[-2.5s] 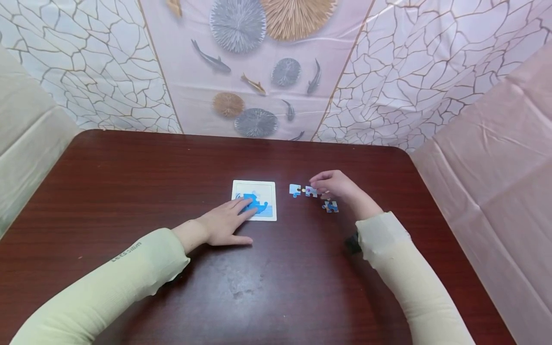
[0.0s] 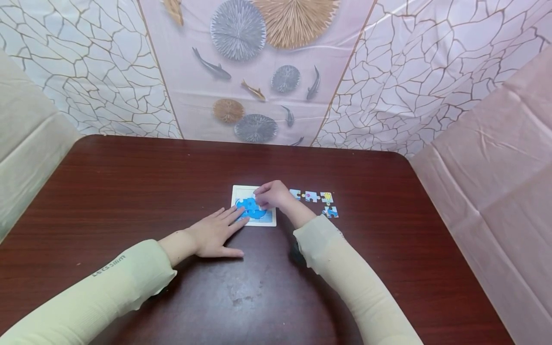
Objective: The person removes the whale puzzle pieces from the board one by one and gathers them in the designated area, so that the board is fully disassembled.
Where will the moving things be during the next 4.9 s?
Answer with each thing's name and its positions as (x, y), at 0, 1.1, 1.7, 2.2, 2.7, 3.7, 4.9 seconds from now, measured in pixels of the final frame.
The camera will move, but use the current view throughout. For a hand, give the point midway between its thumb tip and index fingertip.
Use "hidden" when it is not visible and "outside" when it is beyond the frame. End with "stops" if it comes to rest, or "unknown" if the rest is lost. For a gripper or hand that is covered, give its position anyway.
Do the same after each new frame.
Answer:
blue whale-body puzzle piece: (254, 204) (253, 203) (268, 202) (285, 202) (299, 204) (312, 211) (311, 209)
right hand: (259, 196) (264, 196) (277, 195) (294, 194) (309, 196) (321, 203) (308, 194)

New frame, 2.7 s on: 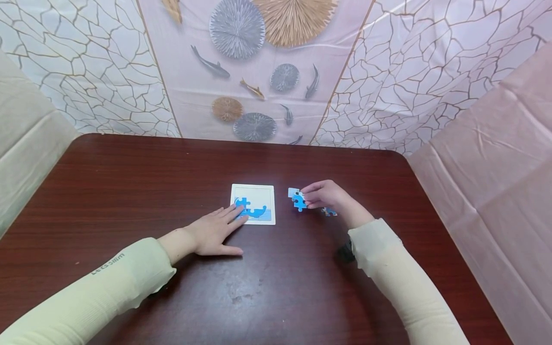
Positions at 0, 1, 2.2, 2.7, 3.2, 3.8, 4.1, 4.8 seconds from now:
blue whale-body puzzle piece: (298, 202) (311, 209) stops
right hand: (308, 194) (320, 202) (307, 192) (277, 191) (258, 191) (250, 192) stops

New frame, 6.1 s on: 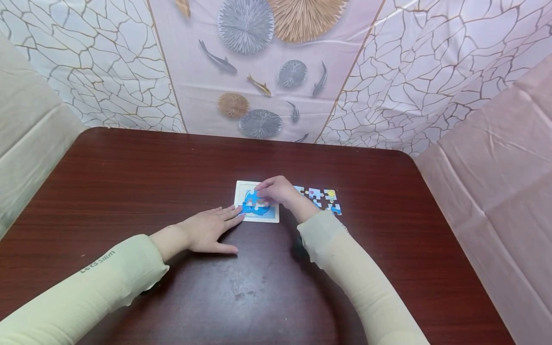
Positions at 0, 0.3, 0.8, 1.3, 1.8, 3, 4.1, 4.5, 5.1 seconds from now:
blue whale-head puzzle piece: (251, 197) (259, 196) (272, 197) (287, 199) (297, 204) stops
right hand: (262, 193) (270, 192) (282, 192) (295, 195) (306, 198) (306, 198) (275, 198) stops

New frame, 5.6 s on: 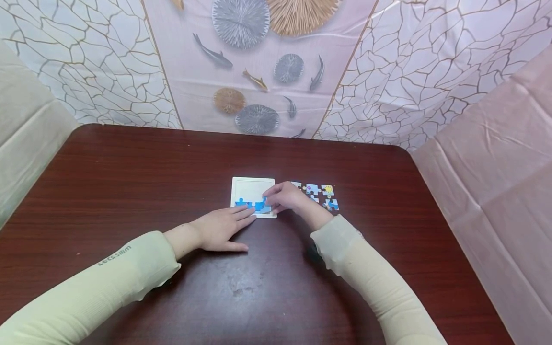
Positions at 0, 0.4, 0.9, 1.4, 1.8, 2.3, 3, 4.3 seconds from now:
light blue corner puzzle piece: (266, 206) (266, 206) (270, 206) (289, 204) (297, 204) (307, 205) (327, 215) (337, 222)
right hand: (270, 199) (271, 201) (275, 199) (295, 198) (304, 198) (312, 198) (333, 208) (343, 210)

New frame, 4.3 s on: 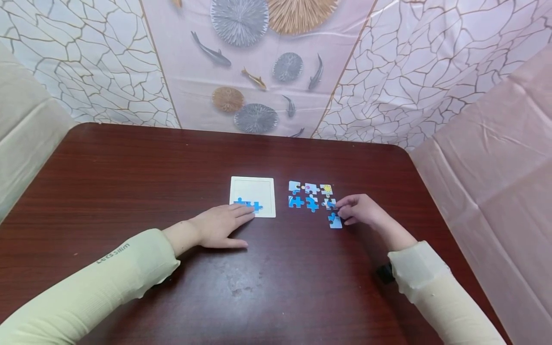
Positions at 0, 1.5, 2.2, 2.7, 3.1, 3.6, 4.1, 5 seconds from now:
blue and white whale-belly puzzle piece: (254, 207) (254, 207) (254, 207) (252, 206) (251, 205) (251, 205) (255, 204) (277, 204)
left hand: (257, 228) (242, 228) unknown
right hand: (341, 210) (274, 197) (261, 196) (261, 197) (261, 201) (261, 202) (265, 199) (286, 199)

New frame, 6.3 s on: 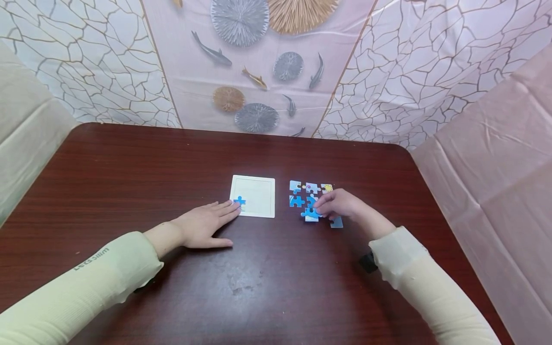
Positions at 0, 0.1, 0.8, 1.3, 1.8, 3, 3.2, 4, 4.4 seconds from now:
right hand: (320, 209) (321, 210) (326, 213) (319, 207) (286, 196) (250, 196) (249, 197) (247, 199) (254, 196)

